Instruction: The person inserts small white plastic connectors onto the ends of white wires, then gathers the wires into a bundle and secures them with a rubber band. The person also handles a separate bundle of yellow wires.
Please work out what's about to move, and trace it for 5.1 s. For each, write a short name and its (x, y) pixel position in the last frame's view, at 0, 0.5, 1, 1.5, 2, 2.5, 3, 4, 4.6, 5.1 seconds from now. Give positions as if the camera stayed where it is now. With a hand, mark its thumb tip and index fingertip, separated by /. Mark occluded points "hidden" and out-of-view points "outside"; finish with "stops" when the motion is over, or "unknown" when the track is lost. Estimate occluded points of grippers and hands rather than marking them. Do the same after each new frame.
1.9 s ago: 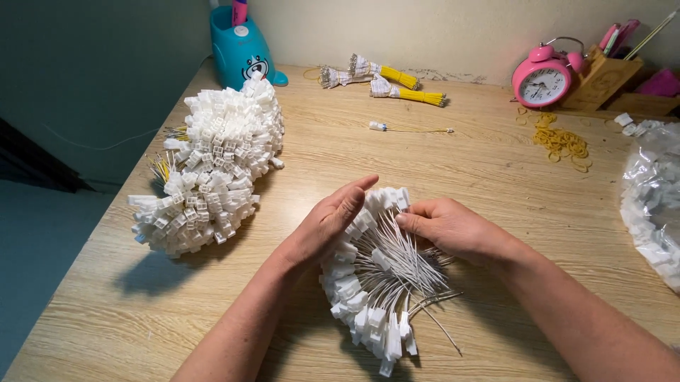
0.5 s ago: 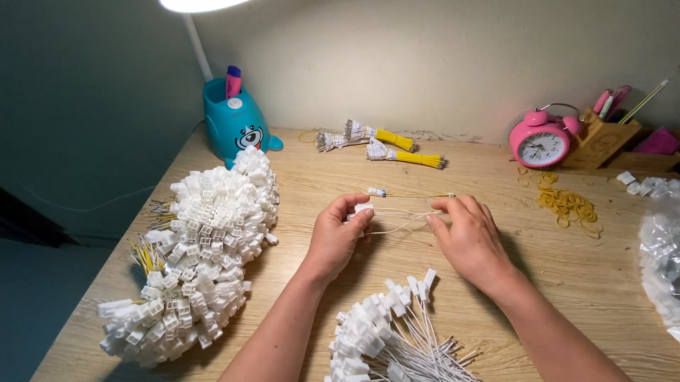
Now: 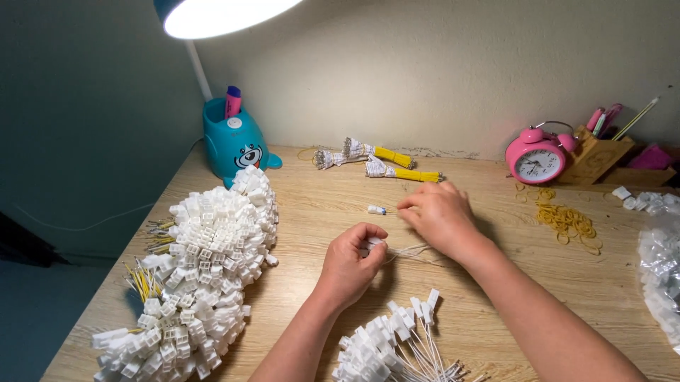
small bunch of white wires with connectors: (385, 250) (403, 262) (408, 281) stops
bundle of yellow wires: (406, 173) (401, 171) (411, 169) (425, 167) (410, 190) (419, 187) (426, 175) (448, 179) (429, 172) (469, 176)
white printed paper wrapper: (379, 169) (380, 168) (389, 164) (406, 144) (401, 160) (406, 162) (405, 164) (435, 139) (410, 159) (449, 146)
yellow rubber band: hidden hidden hidden (417, 160) (406, 176) (415, 174) (416, 172) (411, 167) (426, 168) hidden
left hand: (384, 248)/(386, 237) (404, 262)/(404, 258) (389, 245)/(392, 242) (409, 164)/(408, 159) (395, 172)/(397, 174) (394, 180)/(404, 180) (425, 187)/(401, 210) (382, 169)/(377, 191) (414, 181)/(425, 176) (339, 146)/(350, 145)
right hand: (402, 211)/(401, 209) (403, 175)/(402, 170) (413, 178)/(418, 165) (419, 181)/(427, 179) (404, 208)/(406, 211) (414, 203)/(408, 195) (439, 190)/(425, 158) (438, 180)/(428, 164) (441, 190)/(425, 154) (459, 186)/(436, 160)

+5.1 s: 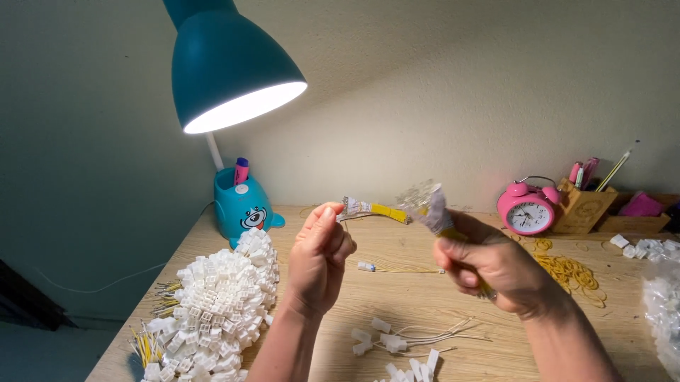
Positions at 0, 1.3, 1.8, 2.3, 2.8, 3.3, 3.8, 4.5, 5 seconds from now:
bundle of yellow wires: (450, 236) (520, 223) (475, 225) (419, 259) (436, 252) (431, 253) (442, 229) (437, 243) (445, 237)
white printed paper wrapper: (429, 208) (496, 205) (452, 206) (390, 229) (105, 183) hidden hidden hidden hidden
yellow rubber band: hidden hidden hidden (437, 281) (458, 280) (450, 279) (429, 257) (442, 271) (446, 263)
left hand: (331, 211)/(340, 210) (410, 260)/(408, 257) (416, 256)/(413, 255) (391, 236)/(392, 237) (146, 200)/(137, 203) (6, 249)/(27, 252) (426, 258)/(428, 254) (436, 264)/(433, 267) (438, 260)/(445, 263)
right hand: (443, 245)/(420, 220) (510, 226)/(512, 239) (469, 233)/(467, 244) (417, 237)/(411, 262) (439, 245)/(413, 258) (431, 242)/(408, 255) (442, 223)/(427, 222) (430, 229)/(414, 227) (438, 223)/(421, 226)

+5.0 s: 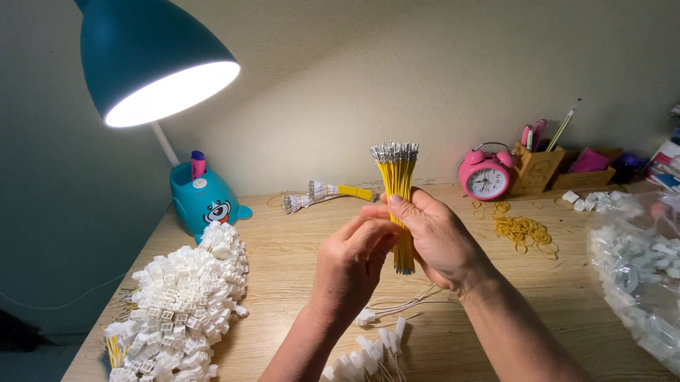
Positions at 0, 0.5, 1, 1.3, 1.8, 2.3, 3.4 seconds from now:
bundle of yellow wires: (401, 209) (405, 205) (411, 207) (427, 195) (429, 197) (487, 172) hidden
yellow rubber band: (402, 233) (403, 226) (404, 231) (401, 231) hidden hidden outside
left hand: (392, 231)/(398, 233) (403, 231)/(396, 233) (390, 225)/(391, 232) (397, 236)/(395, 232) (427, 273)/(415, 275) (402, 249)/(397, 257) outside
right hand: (393, 196)/(378, 200) (398, 191)/(391, 194) (398, 193)/(394, 197) (417, 185)/(413, 188) (419, 188)/(415, 203) (474, 162)/(473, 161) unknown

